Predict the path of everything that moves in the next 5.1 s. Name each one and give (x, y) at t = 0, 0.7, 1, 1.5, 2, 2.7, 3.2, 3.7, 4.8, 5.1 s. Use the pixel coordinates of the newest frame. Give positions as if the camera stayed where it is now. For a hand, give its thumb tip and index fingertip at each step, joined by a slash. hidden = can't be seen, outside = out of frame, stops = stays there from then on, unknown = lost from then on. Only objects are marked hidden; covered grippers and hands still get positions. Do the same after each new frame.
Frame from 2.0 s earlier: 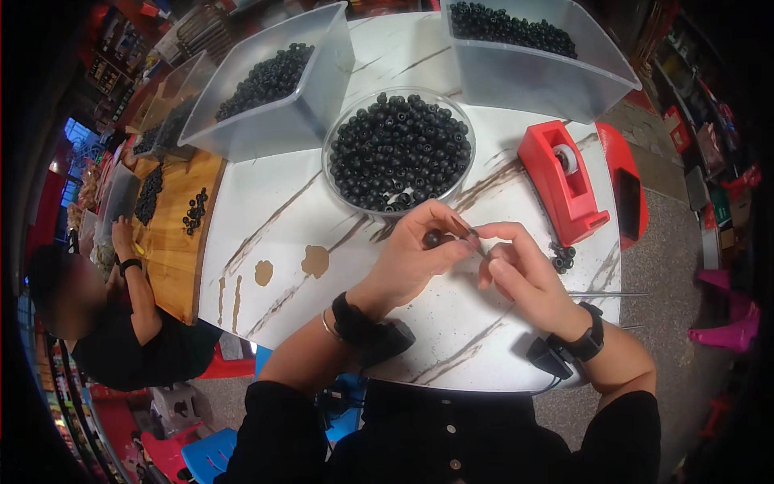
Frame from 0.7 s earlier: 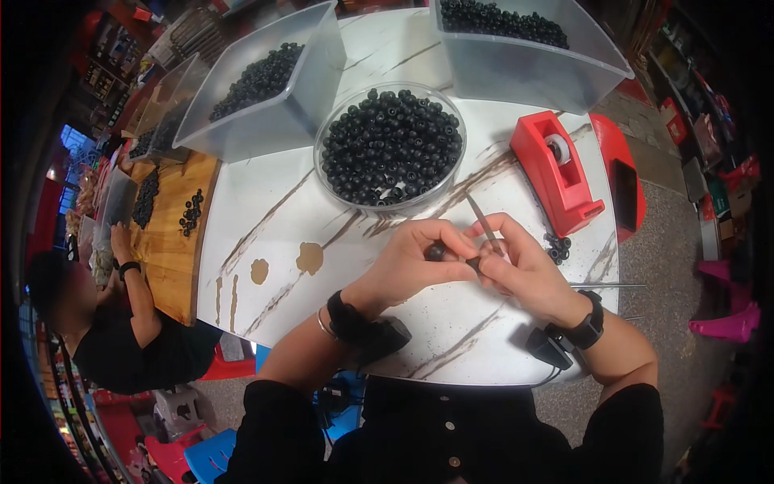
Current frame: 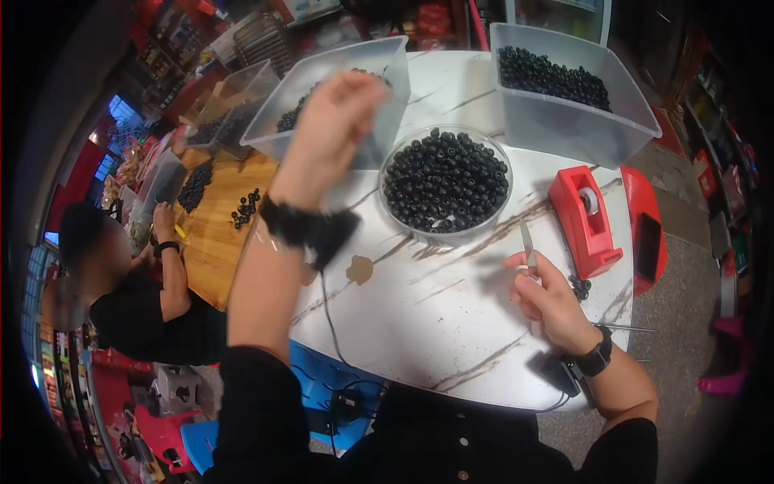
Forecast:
small knife with pale handle: (531, 259) (527, 255) (527, 256) (530, 259) (505, 268) (502, 275) (507, 270) (522, 267) (526, 260) (527, 253)
black plastic bead: hidden hidden hidden (469, 196) (492, 263) (501, 263) (499, 271) (502, 288) hidden hidden
left hand: (379, 96)/(376, 86) (454, 200)/(466, 182) (445, 208)/(453, 197) (463, 205)/(470, 195) (485, 268)/(495, 251) (490, 276)/(489, 260) (490, 277)/(489, 266) (493, 296)/(496, 281) (459, 209)/(453, 200) (452, 212)/(447, 205)

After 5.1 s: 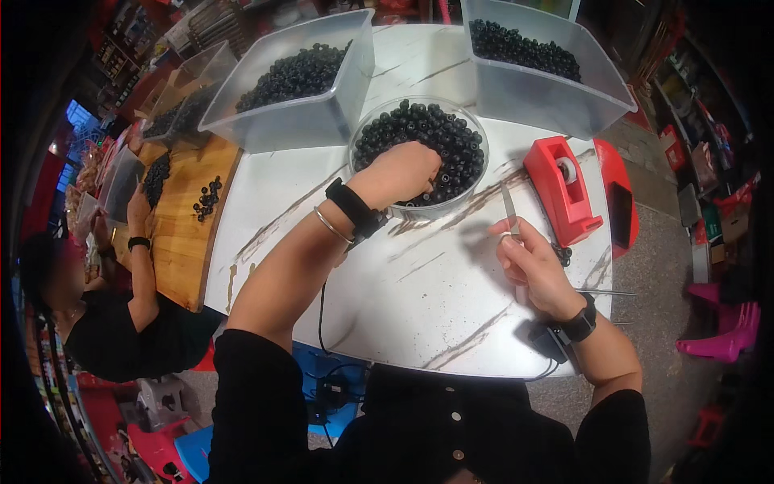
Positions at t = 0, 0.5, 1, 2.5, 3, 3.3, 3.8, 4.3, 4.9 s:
small knife with pale handle: (513, 224) (515, 216) (512, 219) (506, 232) (505, 233) (505, 234) (515, 229) (509, 252) (513, 240)
black plastic bead: hidden hidden hidden hidden hidden (459, 166) (478, 234) (490, 262) (490, 249)
black plastic bead: hidden hidden hidden hidden hidden (436, 188) (447, 230) (457, 249) (457, 250)
left hand: (430, 184)/(425, 178) (485, 245)/(493, 225) (484, 250)/(486, 233) (432, 139)/(435, 158) (448, 182)/(441, 176) (448, 165)/(460, 161) (467, 240)/(473, 222) (484, 264)/(477, 243) (489, 255)/(489, 249)
right hand: (505, 242)/(492, 232) (498, 241)/(497, 232) (503, 238)/(499, 238) (511, 231)/(492, 225) (509, 233)/(490, 230) (509, 233)/(490, 230) (503, 244)/(493, 231) (484, 276)/(490, 254) (486, 265)/(493, 249)

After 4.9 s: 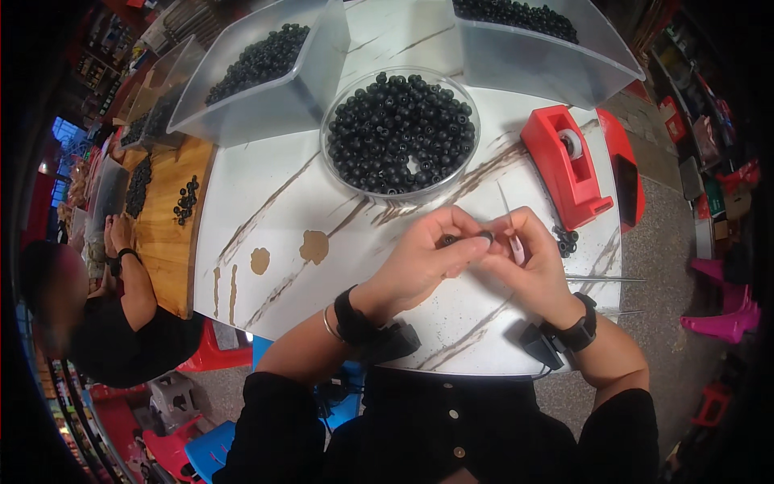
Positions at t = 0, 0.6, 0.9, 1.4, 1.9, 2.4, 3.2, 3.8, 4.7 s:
small knife with pale handle: (512, 227) (480, 230) (481, 237) (480, 241) (483, 235) (506, 229) (477, 247) (480, 244) (508, 233)
black plastic bead: (485, 238) (478, 224) (479, 226) (477, 229) (480, 230) (483, 248) hidden hidden hidden
black plastic bead: (447, 242) (435, 228) (436, 228) (436, 229) (436, 232) (446, 243) (476, 236) (477, 243) (478, 252)
left hand: (483, 247)/(484, 239) (471, 235)/(467, 224) (463, 239)/(464, 224) (467, 238)/(464, 230) (468, 239)/(467, 231) (472, 249)/(475, 239) (460, 228)/(460, 238) (468, 238)/(473, 243) (473, 233)/(480, 251)
right hand: (481, 258)/(489, 238) (492, 252)/(483, 227) (488, 258)/(485, 229) (486, 260)/(489, 234) (489, 255)/(486, 235) (492, 249)/(487, 230) (485, 263)/(477, 225) (485, 261)/(480, 240) (485, 258)/(482, 241)

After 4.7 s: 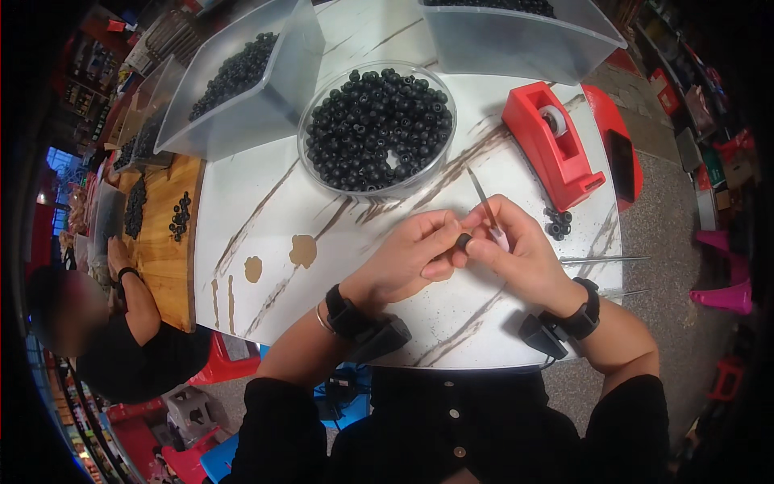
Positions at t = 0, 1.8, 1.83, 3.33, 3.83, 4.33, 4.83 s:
small knife with pale handle: (492, 219) (498, 212) (498, 212) (507, 207) (506, 209) (461, 221) (459, 229)
left hand: (458, 222)/(466, 241) (367, 133)/(362, 110) (370, 135)/(364, 112) (446, 233)/(455, 211) (457, 246)/(468, 226) (443, 222)/(443, 211) (442, 225)/(442, 213)
right hand: (470, 247)/(466, 229) (475, 227)/(476, 256) (475, 227)/(476, 256) (480, 231)/(478, 234) (473, 247)/(478, 236) (485, 231)/(463, 214) (473, 249)/(465, 212)

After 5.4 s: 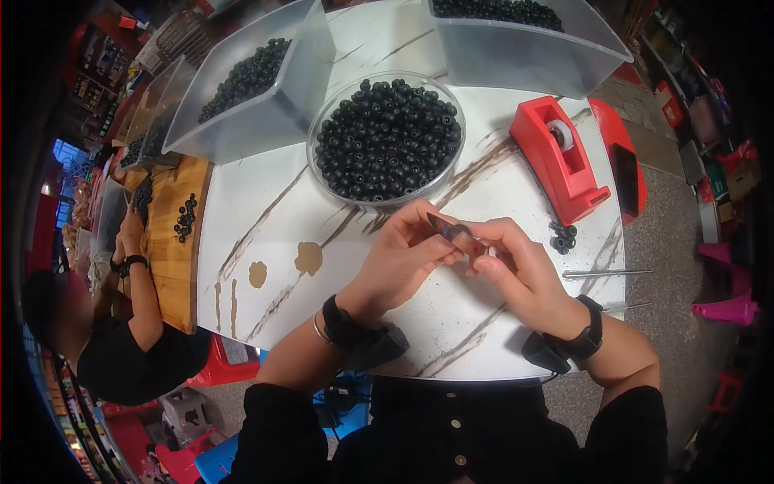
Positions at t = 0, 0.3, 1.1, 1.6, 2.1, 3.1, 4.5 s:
small knife with pale handle: (467, 242) (469, 236) (463, 250) (461, 253) (461, 254) (485, 238) (498, 227)
left hand: (450, 237)/(448, 229) (451, 241)/(447, 232) (445, 231)/(450, 239) (450, 237)/(455, 237) (450, 248)/(457, 243) (448, 226)/(460, 248) (407, 160)/(394, 146)
right hand: (481, 263)/(472, 232) (482, 257)/(472, 232) (478, 270)/(463, 222) (476, 272)/(466, 231) (475, 274)/(466, 238) (478, 261)/(474, 235) (480, 247)/(473, 246)

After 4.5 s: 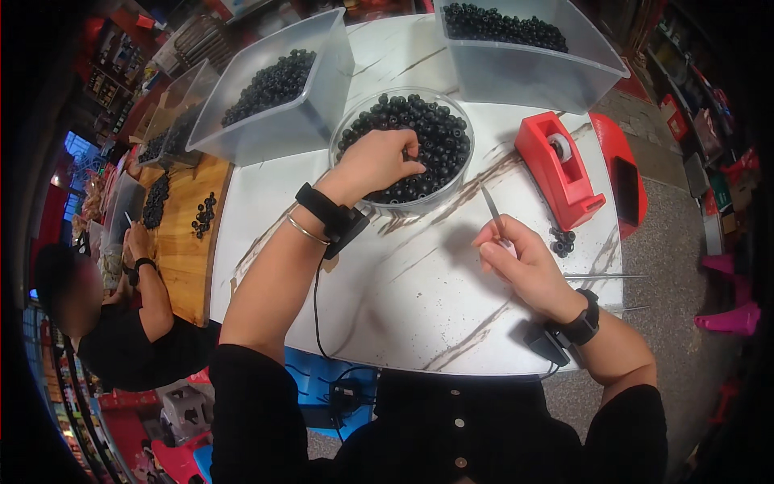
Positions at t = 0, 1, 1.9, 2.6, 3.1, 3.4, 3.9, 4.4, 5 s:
small knife with pale handle: (501, 230) (481, 246) (475, 242) (496, 237) (471, 250) (469, 251) (472, 244) (489, 237) (506, 226)
black plastic bead: hidden (464, 234) hidden (472, 251) (467, 238) (466, 240) (471, 252) (474, 263) hidden
left hand: (419, 170)/(407, 157) (458, 245)/(454, 228) (465, 254)/(457, 237) (464, 262)/(460, 246) (461, 253)/(454, 238) (459, 255)/(454, 240) (459, 259)/(454, 240) (469, 276)/(465, 259) (404, 151)/(411, 157)
right hand: (485, 248)/(478, 248) (497, 243)/(478, 232) (485, 258)/(476, 236) (485, 252)/(477, 240) (484, 266)/(476, 237) (483, 266)/(477, 238) (486, 260)/(474, 242) (484, 255)/(476, 241) (492, 243)/(483, 235)

